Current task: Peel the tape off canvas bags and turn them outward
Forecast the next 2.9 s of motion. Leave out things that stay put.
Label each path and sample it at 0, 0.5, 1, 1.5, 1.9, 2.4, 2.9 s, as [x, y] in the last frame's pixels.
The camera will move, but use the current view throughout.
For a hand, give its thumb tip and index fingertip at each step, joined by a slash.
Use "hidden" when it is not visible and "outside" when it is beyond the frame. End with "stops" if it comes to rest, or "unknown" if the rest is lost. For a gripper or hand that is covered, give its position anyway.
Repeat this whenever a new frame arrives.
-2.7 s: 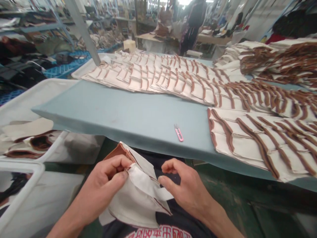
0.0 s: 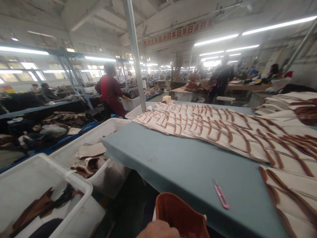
cream canvas bag with brown lining: hidden [197, 223] [191, 233] outside outside outside outside

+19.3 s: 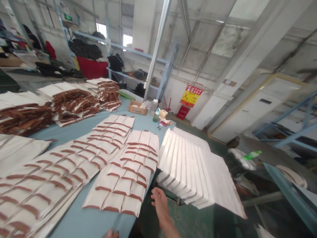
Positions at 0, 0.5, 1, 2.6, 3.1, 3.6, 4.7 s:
medium stack of brown-trimmed canvas bags: [120, 184] [123, 183] [127, 177] hidden hidden hidden hidden
right hand: [151, 188]/[150, 191] [150, 174]/[149, 177] [147, 168]/[143, 173] unknown

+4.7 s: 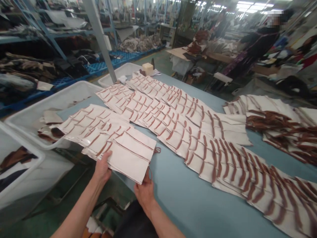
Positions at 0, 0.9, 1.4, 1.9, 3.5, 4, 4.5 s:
medium stack of brown-trimmed canvas bags: [124, 151] [118, 150] hidden hidden [116, 148] stops
small stack of brown-trimmed canvas bags: outside outside outside outside [213, 230] [166, 183] [160, 172]
pink thread snips: hidden [141, 193] hidden hidden [160, 198] hidden hidden
left hand: [109, 147]/[110, 147] [112, 162]/[113, 162] unknown
right hand: [138, 185]/[137, 169] [139, 194]/[143, 192] outside outside outside/[240, 235] [176, 185]/[176, 181] [165, 175]/[166, 173]

